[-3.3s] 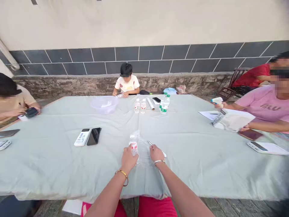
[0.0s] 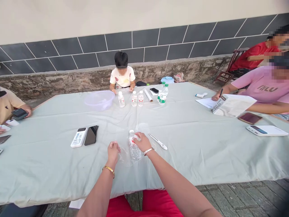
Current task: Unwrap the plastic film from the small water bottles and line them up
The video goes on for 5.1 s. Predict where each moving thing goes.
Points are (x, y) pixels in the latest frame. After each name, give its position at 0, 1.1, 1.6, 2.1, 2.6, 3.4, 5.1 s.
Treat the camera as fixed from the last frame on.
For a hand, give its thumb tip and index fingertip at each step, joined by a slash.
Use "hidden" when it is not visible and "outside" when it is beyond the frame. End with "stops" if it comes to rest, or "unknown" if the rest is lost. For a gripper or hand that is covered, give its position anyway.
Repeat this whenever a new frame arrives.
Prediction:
small water bottle with red label: (135, 145) (145, 136) (141, 124) (142, 126) (142, 126) (142, 126) (135, 107)
clear plastic film: (127, 152) (126, 147) (122, 156) (114, 172) (112, 172) (122, 174) (118, 137)
left hand: (117, 141)/(117, 145) (104, 155)/(106, 158) (97, 162)/(104, 151) (110, 173)/(110, 177) (117, 166)/(113, 167) (118, 175)/(118, 177) (119, 140)/(118, 143)
right hand: (134, 139)/(135, 134) (143, 136)/(145, 134) (140, 129)/(143, 124) (115, 180)/(111, 168) (128, 170)/(126, 146) (124, 172)/(122, 169) (134, 112)/(138, 110)

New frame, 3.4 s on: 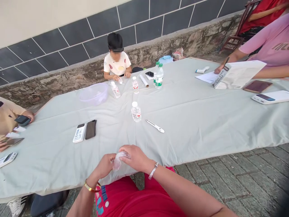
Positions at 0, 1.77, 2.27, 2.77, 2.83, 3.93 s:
small water bottle with red label: (136, 112) (129, 95) (128, 87) stops
small water bottle with red label: (116, 90) (116, 90) (116, 90) (116, 89) (116, 89) (130, 130)
clear plastic film: (118, 160) (115, 127) (112, 112) (96, 90) (96, 90) hidden
clear plastic film: hidden (117, 91) (117, 91) (117, 91) (117, 90) (131, 131)
left hand: (117, 161)/(118, 162) (116, 130)/(116, 133) (113, 117)/(111, 117) (95, 93)/(88, 93) (96, 95)/(90, 95) (129, 136)/(128, 137)
right hand: (122, 158)/(120, 156) (130, 101)/(134, 99) (130, 97)/(135, 94) (119, 97)/(124, 92) (118, 96)/(123, 92) (132, 136)/(133, 132)

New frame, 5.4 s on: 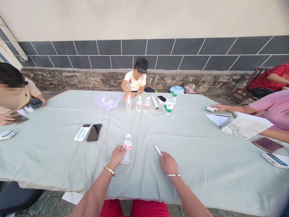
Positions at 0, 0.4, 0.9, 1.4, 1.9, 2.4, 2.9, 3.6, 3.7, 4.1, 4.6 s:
small water bottle with red label: (127, 149) (123, 148) (123, 147) (118, 150) (121, 153) (122, 153) (126, 153) (135, 150) (135, 149) (134, 150) (135, 152)
clear plastic film: (127, 150) (123, 150) (123, 151) (121, 157) (123, 160) (126, 160) (131, 161) (136, 153) (136, 153) (136, 156) (138, 164)
left hand: (127, 148)/(123, 147) (124, 148)/(121, 146) (119, 148)/(123, 147) (116, 148)/(120, 149) (116, 148)/(122, 151) (120, 146)/(123, 149) (125, 148)/(124, 150) (132, 150)/(131, 154) (134, 150)/(131, 155) (132, 153)/(132, 160) (136, 157)/(131, 154)
right hand: (161, 156)/(159, 153) (139, 156)/(136, 151) (128, 147)/(127, 152) (128, 160)/(129, 164) (132, 168)/(128, 169) (133, 168)/(132, 161) (141, 162)/(140, 164) (139, 160)/(138, 150) (139, 161)/(139, 150) (144, 161)/(141, 160) (146, 166)/(143, 169)

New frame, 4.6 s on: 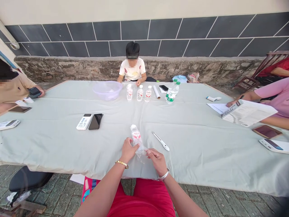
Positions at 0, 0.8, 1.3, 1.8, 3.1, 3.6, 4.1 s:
small water bottle with red label: (137, 139) (140, 139) (139, 141) (133, 140) (118, 132) (120, 140) (127, 142)
clear plastic film: (140, 149) (144, 151) (141, 154) (139, 152) (129, 148) (136, 150) (137, 150)
left hand: (138, 144)/(133, 141) (142, 146)/(136, 132) (142, 150)/(136, 136) (131, 144)/(128, 136) (118, 135)/(113, 133) (119, 140)/(118, 143) (122, 139)/(122, 140)
right hand: (148, 151)/(144, 154) (151, 140)/(150, 145) (143, 137)/(143, 143) (150, 142)/(149, 142) (138, 145)/(136, 136) (135, 137)/(130, 135) (125, 141)/(126, 140)

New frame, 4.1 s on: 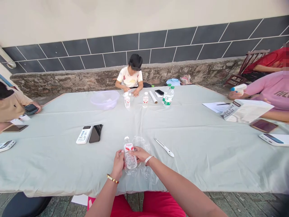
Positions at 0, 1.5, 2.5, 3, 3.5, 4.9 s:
small water bottle with red label: (130, 153) (151, 127) (146, 126) (146, 126) (146, 126) (144, 122)
clear plastic film: (140, 160) (124, 147) (115, 160) (127, 165) (131, 151) hidden
left hand: (123, 150)/(124, 151) (108, 158)/(108, 161) (108, 156)/(106, 161) (125, 156)/(124, 163) (126, 151)/(128, 154) unknown
right hand: (127, 152)/(128, 150) (146, 132)/(150, 126) (125, 165)/(125, 168) (127, 166)/(126, 167) (136, 146)/(137, 150) (143, 130)/(147, 127)

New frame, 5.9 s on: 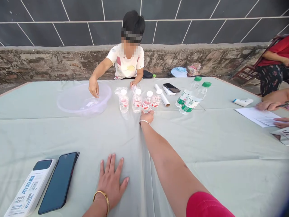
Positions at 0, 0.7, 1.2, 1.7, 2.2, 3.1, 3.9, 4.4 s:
small water bottle with red label: (147, 111) (145, 102) stops
small water bottle with red label: (124, 102) (124, 97) (122, 116) outside outside outside outside outside
white utility knife: (196, 213) (196, 213) (196, 213) (196, 213) (194, 213) outside outside outside
clear plastic film: (124, 102) (125, 97) (123, 114) (136, 212) outside outside outside outside

